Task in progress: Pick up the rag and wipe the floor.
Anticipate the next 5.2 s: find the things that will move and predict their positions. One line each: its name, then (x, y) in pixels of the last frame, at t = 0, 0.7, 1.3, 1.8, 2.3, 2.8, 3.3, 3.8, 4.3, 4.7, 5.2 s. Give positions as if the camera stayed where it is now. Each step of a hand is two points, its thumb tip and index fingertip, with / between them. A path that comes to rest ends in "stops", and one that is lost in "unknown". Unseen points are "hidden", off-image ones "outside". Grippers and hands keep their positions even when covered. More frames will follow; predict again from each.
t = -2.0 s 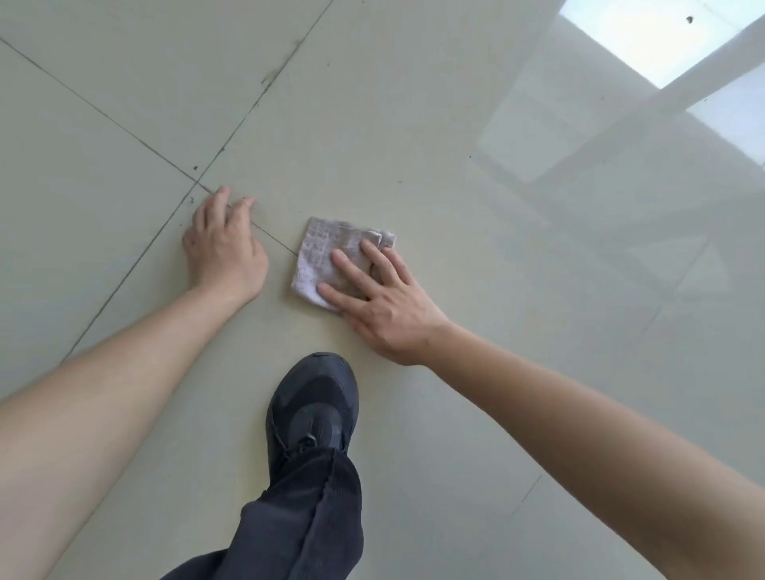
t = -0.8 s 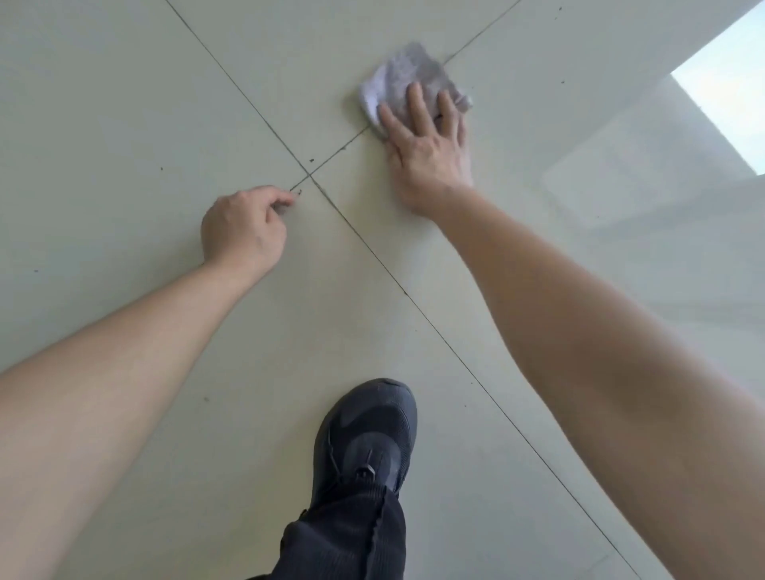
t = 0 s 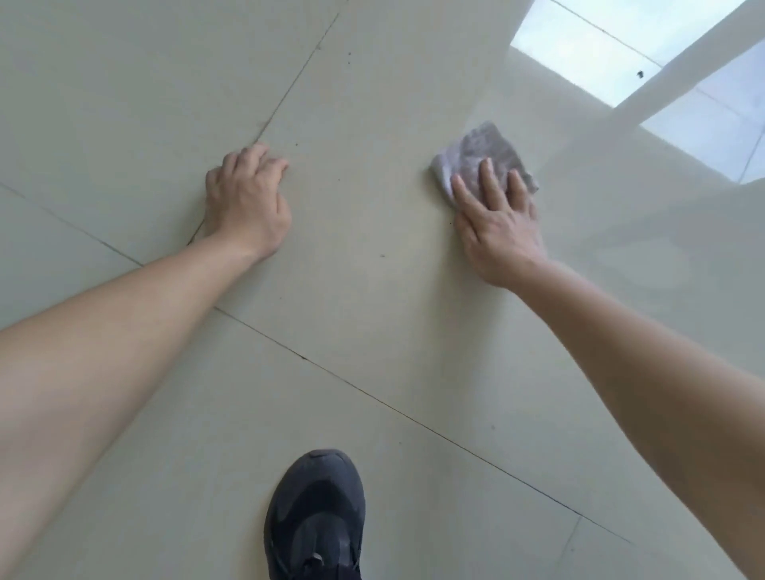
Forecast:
folded gray rag: (483, 171) (351, 109) outside outside (519, 39) (545, 109) (548, 127) outside (729, 112) (569, 169) (750, 222)
left hand: (271, 191)/(278, 160) (249, 90)/(261, 50) (244, 67)/(259, 36) (241, 65)/(257, 37) (287, 65)/(271, 39) (381, 78)/(399, 36) (404, 77)/(403, 39) (443, 91)/(456, 61) (436, 91)/(455, 62) (436, 90)/(459, 65) (425, 86)/(458, 64)
right hand: (462, 214)/(458, 177) (353, 154)/(327, 119) (383, 4)/outside outside (507, 81)/(499, 53) (542, 148)/(526, 122) (536, 169)/(520, 148) (729, 143)/(750, 133) (696, 129)/(706, 111) (526, 199)/(543, 168) (705, 211)/(730, 204)

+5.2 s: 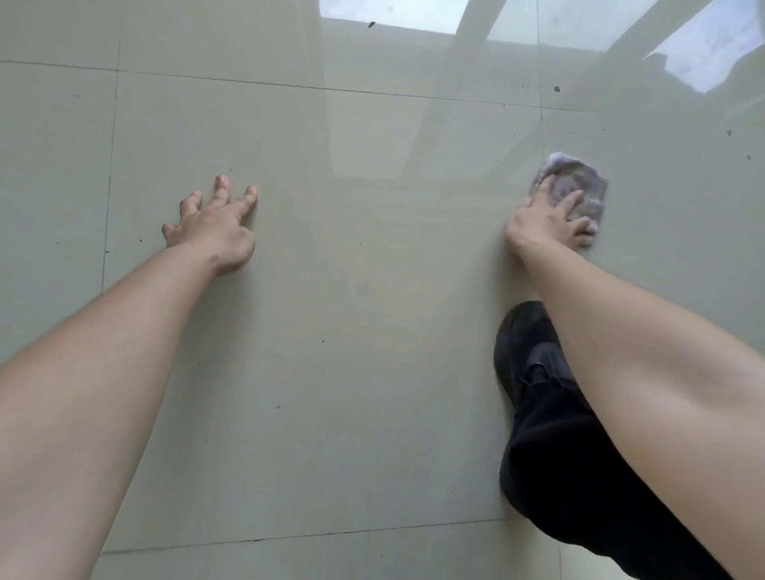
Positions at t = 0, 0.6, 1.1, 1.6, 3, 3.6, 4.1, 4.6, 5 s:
folded gray rag: (569, 196) (507, 112) (99, 93) (543, 116) hidden hidden hidden hidden hidden
left hand: (230, 233)/(252, 187) (159, 256)/(154, 207) stops
right hand: (531, 203)/(549, 182) (476, 130)/(490, 110) (117, 142)/(91, 135) (518, 134)/(526, 118) unknown

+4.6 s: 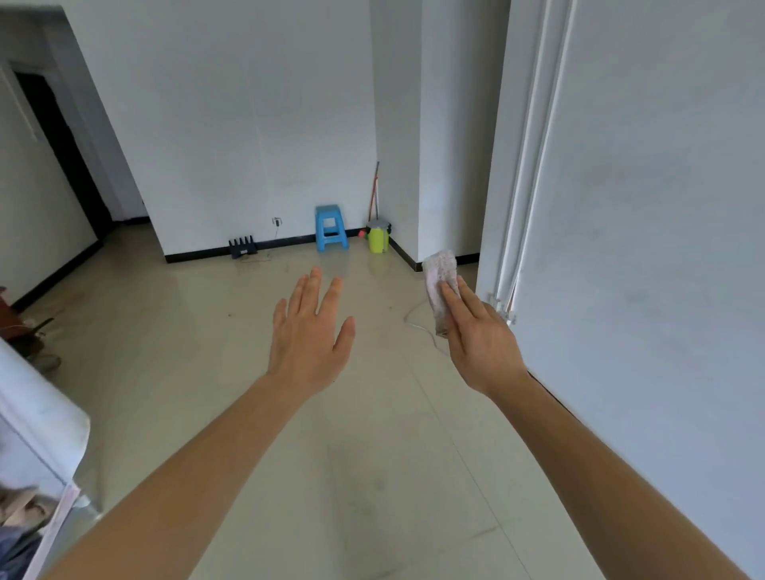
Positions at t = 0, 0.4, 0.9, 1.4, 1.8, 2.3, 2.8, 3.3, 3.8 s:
folded gray rag: (441, 288) (356, 211) (322, 180) (324, 161) (306, 157) (316, 158) (314, 156) (324, 160) (331, 178)
left hand: (348, 315)/(333, 275) (301, 228)/(289, 207) (285, 183)/(278, 170) (299, 166)/(295, 159) (284, 164)/(280, 158) (296, 161)/(295, 156) (297, 157)/(295, 152) (309, 162)/(308, 158) (320, 180)/(319, 179)
right hand: (449, 324)/(442, 290) (359, 228)/(357, 206) (326, 190)/(324, 180) (327, 168)/(326, 160) (310, 162)/(308, 156) (319, 166)/(317, 158) (316, 160)/(315, 155) (326, 161)/(326, 159) (332, 178)/(332, 179)

